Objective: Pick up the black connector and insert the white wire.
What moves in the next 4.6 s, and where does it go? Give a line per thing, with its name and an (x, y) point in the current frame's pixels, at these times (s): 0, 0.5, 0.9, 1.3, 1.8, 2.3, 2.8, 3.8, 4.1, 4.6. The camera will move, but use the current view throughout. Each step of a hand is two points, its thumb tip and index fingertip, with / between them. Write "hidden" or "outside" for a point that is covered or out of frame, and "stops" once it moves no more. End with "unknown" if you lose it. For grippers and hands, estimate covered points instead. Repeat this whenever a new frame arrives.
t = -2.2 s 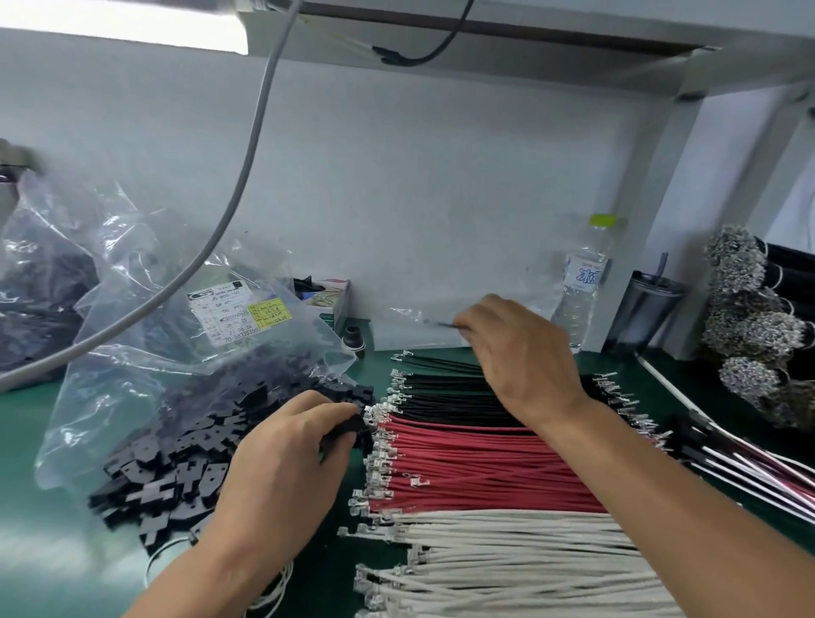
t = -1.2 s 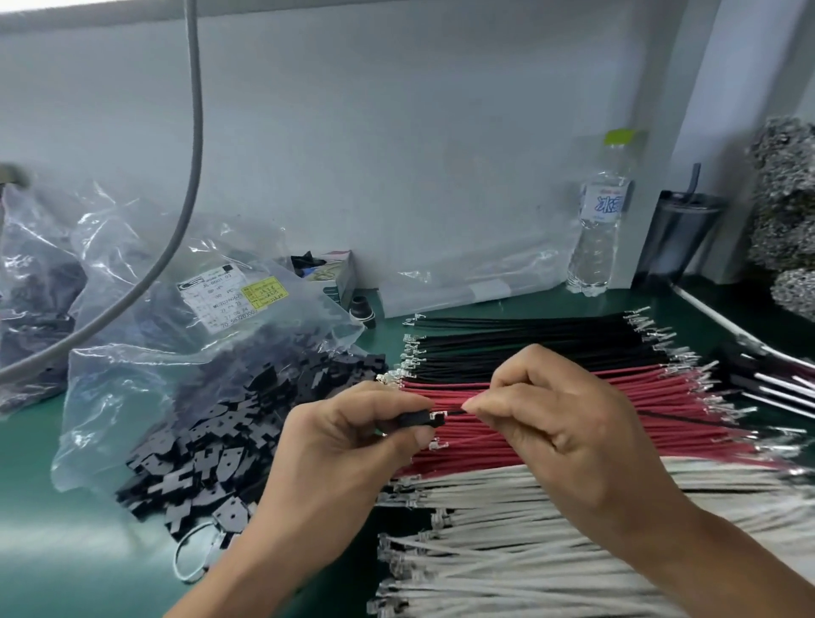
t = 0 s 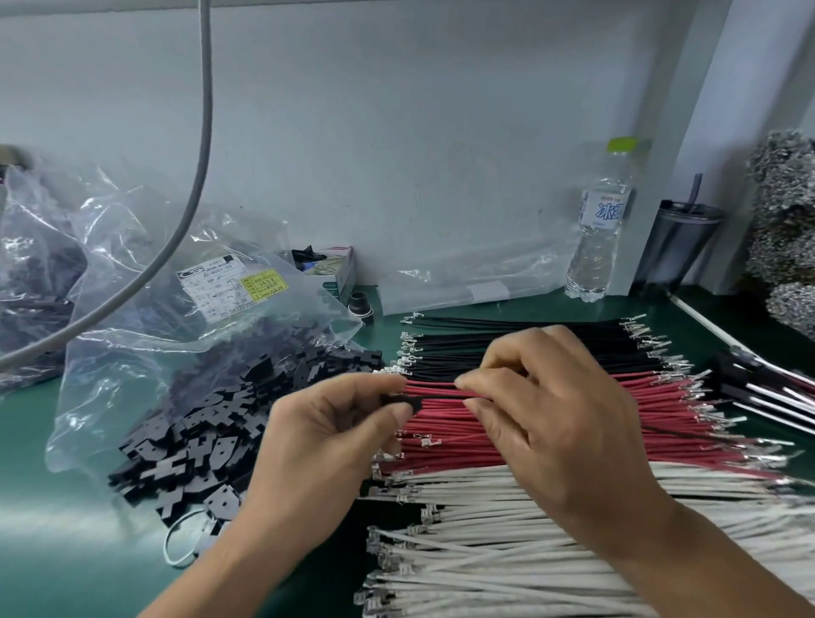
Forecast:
black plastic connector: (402, 403) (404, 396) (408, 407) (405, 419) (413, 431) (410, 428) (381, 398) (376, 394) (373, 397) (385, 399)
black wire: (592, 408) (582, 387) (564, 378) (530, 355) (542, 371) (553, 388) (565, 405) (548, 403) (545, 407) (561, 406)
red wire: (599, 424) (601, 425) (604, 430) (617, 429) (618, 459) (615, 457) (586, 419) (562, 408) (558, 411) hidden
white wire: hidden hidden hidden hidden hidden hidden (582, 484) (577, 462) (585, 447) (594, 441)
left hand: (408, 415)/(412, 386) (399, 403)/(402, 392) (401, 401)/(417, 401) (403, 417)/(416, 415) (415, 423)/(426, 426) (430, 445)/(435, 421) (405, 412)/(402, 394) (399, 404)/(392, 388) (391, 412)/(390, 387) (404, 425)/(406, 394)
right hand: (472, 394)/(470, 386) (466, 401)/(455, 398) (469, 396)/(455, 390) (490, 397)/(467, 394) (458, 422)/(446, 422) (454, 414)/(460, 424) (428, 481)/(436, 473) (449, 453)/(463, 462) (452, 444)/(460, 454) (465, 411)/(460, 420)

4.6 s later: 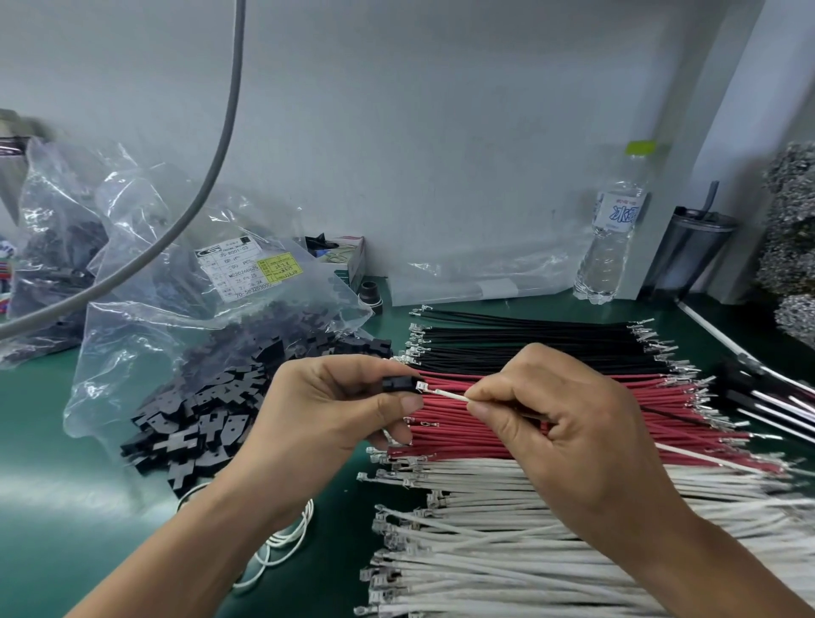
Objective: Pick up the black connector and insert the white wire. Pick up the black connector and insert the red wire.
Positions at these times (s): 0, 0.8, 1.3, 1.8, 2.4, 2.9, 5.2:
black plastic connector: (399, 384) (405, 395) (410, 408) (415, 408) (526, 161) (741, 368) hidden
black wire: (573, 398) (601, 387) hidden hidden (695, 247) outside hidden
red wire: hidden hidden hidden hidden (695, 242) outside hidden
white wire: (605, 433) (614, 437) (618, 441) (623, 441) (695, 241) outside hidden
left hand: (417, 409)/(419, 379) (422, 418)/(426, 386) (434, 432)/(437, 409) (432, 431)/(438, 406) (318, 411)/(332, 408) (315, 432)/(312, 426) unknown
right hand: (478, 399)/(472, 408) (479, 395)/(476, 408) (463, 399)/(462, 407) (465, 397)/(470, 409) (685, 238)/(659, 242) outside unknown

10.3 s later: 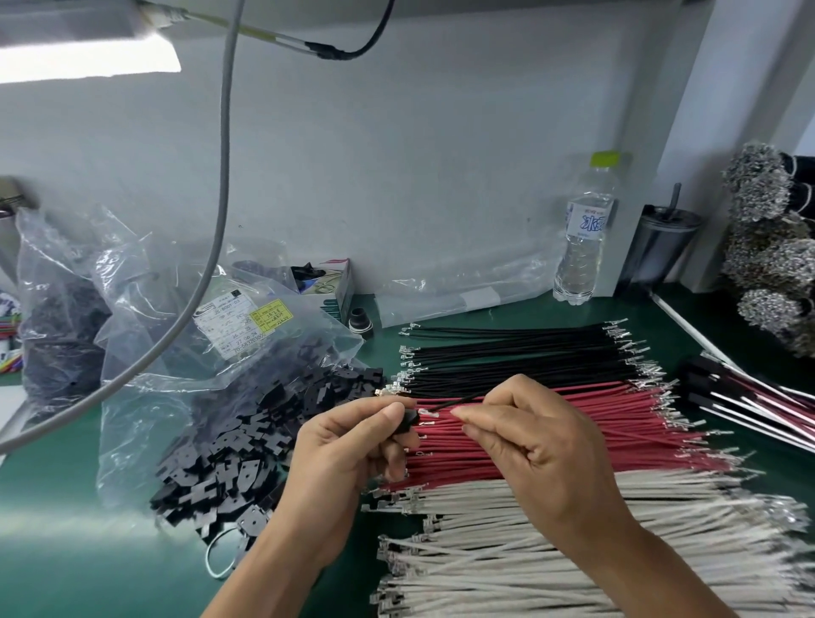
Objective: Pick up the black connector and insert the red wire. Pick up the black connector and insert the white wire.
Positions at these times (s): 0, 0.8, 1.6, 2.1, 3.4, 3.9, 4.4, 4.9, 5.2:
black plastic connector: (405, 419) (406, 429) (417, 452) (397, 423) (412, 436) (420, 445) (400, 423) (670, 283) (700, 369)
black wire: (528, 386) (533, 393) (512, 390) (520, 379) hidden (570, 411) hidden hidden hidden
red wire: (596, 432) (601, 454) (618, 470) (578, 437) hidden hidden hidden hidden hidden
white wire: hidden hidden hidden hidden (632, 452) (616, 469) (602, 439) outside outside
left hand: (403, 416)/(411, 410) (409, 417)/(413, 418) (444, 468)/(445, 440) (415, 431)/(418, 415) (432, 453)/(429, 425) (442, 460)/(440, 440) (418, 440)/(420, 419) (354, 417)/(348, 413) (348, 436)/(347, 426)
right hand: (470, 421)/(457, 404) (463, 434)/(457, 428) (467, 440)/(472, 446) (458, 460)/(468, 467) (475, 439)/(479, 442) (464, 441)/(467, 447) (476, 420)/(473, 401) outside/(814, 308) (802, 409)/(783, 383)

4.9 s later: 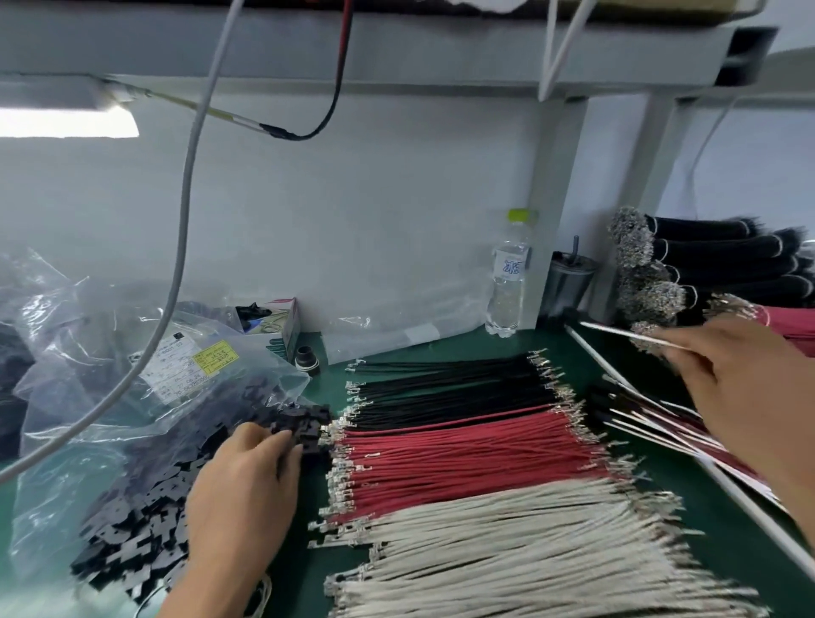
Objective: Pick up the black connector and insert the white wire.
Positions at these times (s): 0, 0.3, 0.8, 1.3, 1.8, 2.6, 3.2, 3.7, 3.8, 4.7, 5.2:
black plastic connector: (570, 319) (602, 389) hidden hidden hidden hidden hidden hidden hidden hidden hidden
white wire: (713, 353) (722, 420) hidden hidden hidden hidden hidden hidden hidden hidden hidden
black plastic connector: hidden hidden (296, 449) (302, 434) (340, 442) (351, 464) (349, 464) (356, 463) (354, 465) (332, 440) (338, 438)
black wire: hidden hidden (463, 395) (458, 371) (505, 418) (509, 454) (512, 453) (510, 453) (507, 451) (477, 419) (481, 419)
left hand: (301, 454)/(295, 450) (295, 474)/(294, 464) (284, 476)/(283, 455) (297, 463)/(305, 432) (354, 456)/(355, 423) (365, 473)/(370, 457) (364, 473)/(367, 456) (368, 475)/(371, 452) (369, 476)/(371, 453) (345, 443)/(337, 424) (344, 443)/(340, 420)
right hand: (678, 343)/(669, 337) (674, 417)/(660, 397) (397, 405)/(392, 391) (409, 380)/(401, 377) (428, 417)/(426, 416) (407, 454)/(402, 454) (401, 451)/(398, 454) (395, 451)/(395, 454) (391, 449)/(394, 453) (381, 464)/(386, 454) (400, 455)/(399, 455)

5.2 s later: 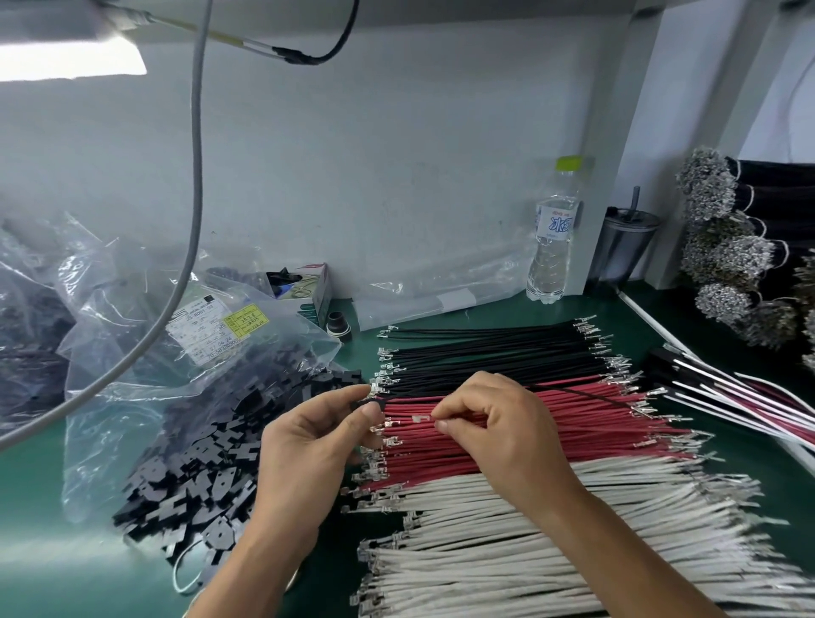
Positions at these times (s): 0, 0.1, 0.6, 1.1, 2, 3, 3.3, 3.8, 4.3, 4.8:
black plastic connector: (369, 404) (375, 403) (385, 410) (387, 419) (393, 430) (384, 421) (383, 420) (394, 438) (390, 441) (377, 369)
black wire: (525, 387) (526, 387) (531, 388) (526, 389) hidden hidden hidden hidden hidden (551, 408)
red wire: (560, 419) (558, 416) (543, 400) (544, 404) (543, 411) (530, 394) (534, 397) (540, 401) (546, 406) (551, 410)
white wire: hidden hidden hidden hidden hidden (574, 459) (573, 448) (564, 452) (562, 449) (551, 406)
left hand: (375, 409)/(371, 386) (376, 408)/(375, 392) (373, 407)/(390, 404) (378, 409)/(396, 414) (408, 442)/(407, 420) (397, 437)/(392, 409) (397, 436)/(394, 407) (413, 452)/(414, 424) (409, 452)/(411, 432) (356, 394)/(363, 371)
right hand: (434, 424)/(434, 423) (431, 415)/(429, 414) (429, 406)/(427, 403) (427, 412)/(428, 411) (425, 424)/(433, 431) (440, 429)/(434, 437) (433, 422)/(429, 421) (420, 440)/(414, 434) (422, 429)/(433, 440) (459, 383)/(455, 378)

